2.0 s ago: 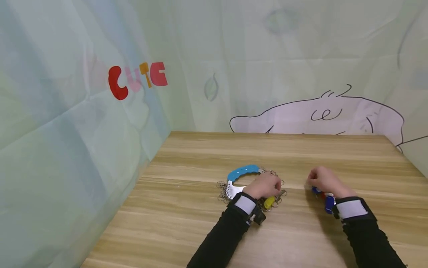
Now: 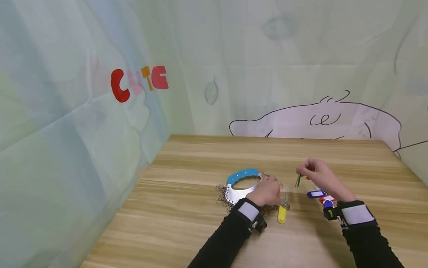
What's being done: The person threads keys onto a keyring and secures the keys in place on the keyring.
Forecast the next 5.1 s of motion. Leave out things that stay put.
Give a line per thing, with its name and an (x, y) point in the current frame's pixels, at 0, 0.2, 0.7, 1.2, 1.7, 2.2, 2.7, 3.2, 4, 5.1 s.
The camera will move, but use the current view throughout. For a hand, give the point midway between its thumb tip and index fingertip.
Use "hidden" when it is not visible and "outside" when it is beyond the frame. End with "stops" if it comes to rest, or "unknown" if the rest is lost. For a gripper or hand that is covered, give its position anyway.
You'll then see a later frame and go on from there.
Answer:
key with yellow tag: (282, 214) (277, 207) stops
key with green tag: (298, 180) (298, 180) (297, 179) (297, 180) (296, 180) (296, 178) (291, 183) (288, 192) (285, 193) (288, 190)
left hand: (269, 199) (269, 193) (270, 190) (269, 191) (269, 192) (267, 186) (267, 182) stops
right hand: (288, 169) (289, 169) (288, 168) (288, 169) (287, 169) (283, 169) (274, 171) (267, 185) (268, 184) (269, 179)

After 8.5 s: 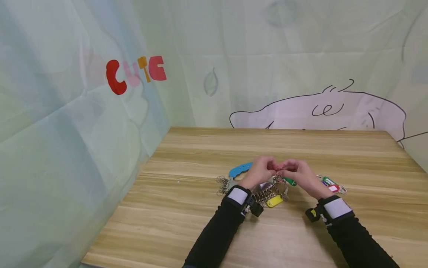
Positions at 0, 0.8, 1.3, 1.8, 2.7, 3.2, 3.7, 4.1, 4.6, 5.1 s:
key with green tag: (290, 182) (290, 182) (290, 182) (290, 183) (290, 182) (289, 182) (289, 183) (290, 182) (290, 183) (292, 167)
right hand: (270, 170) (271, 170) (271, 170) (270, 170) (271, 170) (270, 170) (270, 170) (270, 170) (271, 174) (279, 166)

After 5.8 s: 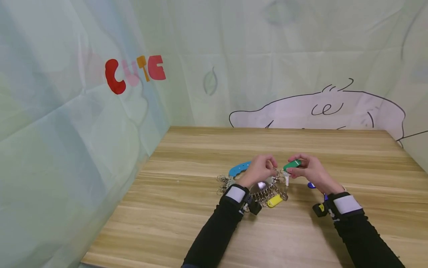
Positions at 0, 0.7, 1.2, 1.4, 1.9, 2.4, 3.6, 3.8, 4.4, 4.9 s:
key with yellow tag: (275, 200) (275, 200) (275, 200) (280, 198) (286, 196) stops
key with green tag: (292, 165) (292, 166) (292, 171) (287, 178) (291, 179) stops
key with blue tag: (312, 185) (312, 185) (312, 185) (312, 185) (312, 185) (312, 185) (313, 173) (310, 167) (294, 156) (292, 160)
left hand: (267, 170) (268, 170) (273, 183) (276, 180) (268, 190) (269, 190) (267, 191) (268, 186) (267, 180) (268, 180)
right hand: (279, 164) (279, 164) (279, 171) (281, 169) (295, 166) (309, 171) (308, 167) (306, 163) (294, 153) (285, 156)

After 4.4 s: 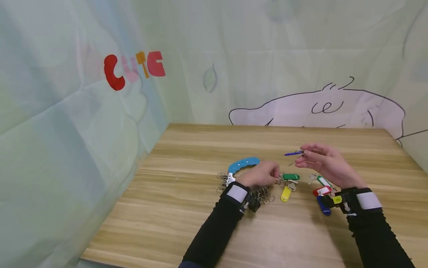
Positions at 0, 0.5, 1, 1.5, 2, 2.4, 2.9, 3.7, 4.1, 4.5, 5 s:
key with blue tag: (294, 154) (292, 158) (292, 151) (295, 157) (299, 164) (290, 181) (286, 183) stops
left hand: (267, 178) (267, 178) (267, 178) (266, 177) (265, 173) (265, 168) (266, 173) (265, 170) stops
right hand: (293, 152) (284, 154) (286, 154) (289, 151) (286, 151) (269, 171) stops

